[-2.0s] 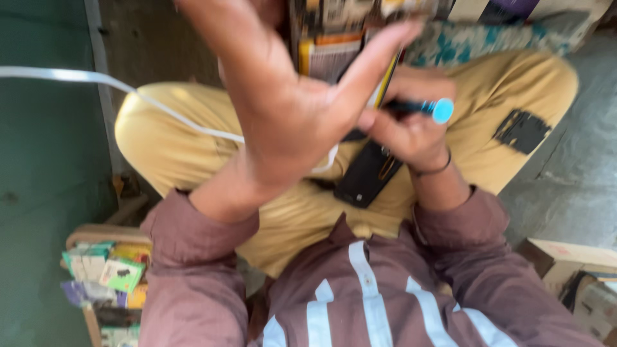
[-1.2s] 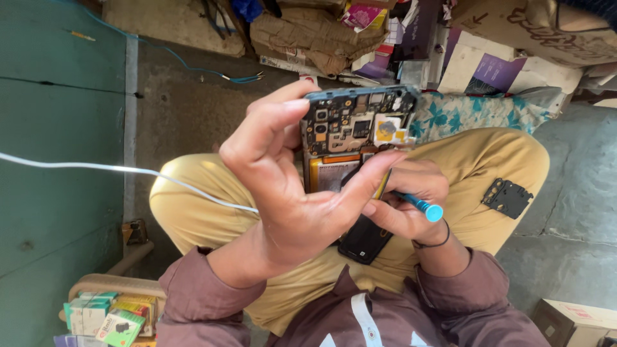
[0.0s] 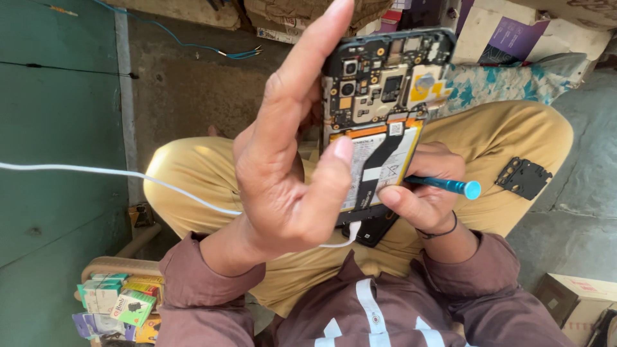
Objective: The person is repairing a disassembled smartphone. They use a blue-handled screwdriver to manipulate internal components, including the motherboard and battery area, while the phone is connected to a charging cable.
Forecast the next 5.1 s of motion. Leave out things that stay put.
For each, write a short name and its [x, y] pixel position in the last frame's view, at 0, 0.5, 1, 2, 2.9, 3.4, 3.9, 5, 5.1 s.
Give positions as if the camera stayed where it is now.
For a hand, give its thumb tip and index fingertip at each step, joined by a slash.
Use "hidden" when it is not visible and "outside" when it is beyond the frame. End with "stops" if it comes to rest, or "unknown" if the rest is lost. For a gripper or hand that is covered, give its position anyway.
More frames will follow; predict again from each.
disassembled smartphone: [378, 123] [380, 130] [387, 135] [368, 129] [356, 132] [352, 131] [350, 130] [361, 119] [363, 120]
blue-handled screwdriver: [445, 184] [447, 192] [452, 198] [433, 199] [421, 195] [421, 193] [418, 193] [429, 183] [430, 183]
white charging cable: [169, 187] [171, 189] [175, 184] [170, 174] [170, 177] stops
left hand: [339, 137]/[318, 24] [329, 129]/[312, 38] [333, 130]/[319, 40] [337, 107]/[315, 54] [343, 89]/[304, 76] [333, 98]/[301, 81] [333, 93]/[298, 78] [336, 114]/[315, 54] [338, 111]/[317, 54]
right hand: [387, 192]/[384, 180] [386, 197]/[382, 186] [386, 202]/[385, 186] [370, 190]/[374, 181] [362, 187]/[368, 179] [363, 186]/[368, 176] [361, 185]/[366, 177] [371, 183]/[373, 171] [372, 183]/[373, 172]

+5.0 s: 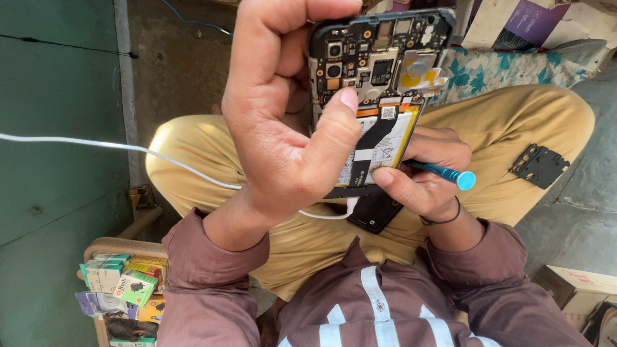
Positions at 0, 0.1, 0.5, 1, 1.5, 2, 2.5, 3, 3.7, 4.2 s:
blue-handled screwdriver: [441, 172] [441, 172] [439, 174] [436, 174] [443, 163] [447, 150] [450, 151] [452, 152] [450, 154] [446, 156]
white charging cable: [169, 159] [169, 159] [168, 159] [170, 158] [170, 164] [175, 169] [177, 169] [177, 169] [178, 166] [178, 164]
left hand: [346, 92]/[327, 23] [349, 90]/[328, 23] [365, 82]/[331, 29] [371, 71]/[323, 34] [369, 74]/[327, 23] [359, 84]/[324, 19] [322, 103]/[320, 15] [317, 97]/[320, 15] [328, 94]/[323, 17] [351, 87]/[326, 23]
right hand: [379, 170]/[380, 159] [380, 171]/[381, 159] [376, 171]/[381, 159] [373, 169]/[377, 158] [383, 167]/[382, 157] [392, 166]/[382, 155] [395, 166]/[385, 155] [394, 164]/[388, 158] [393, 165]/[385, 154] [389, 164]/[385, 154]

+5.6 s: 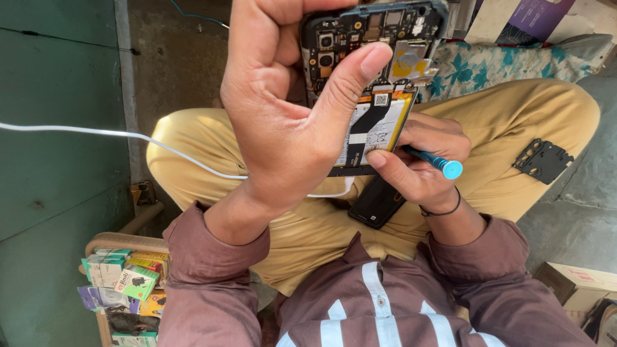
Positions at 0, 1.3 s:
disassembled smartphone: [368, 91] [366, 74]
right hand: [371, 151]/[374, 137] [367, 135]/[377, 128]

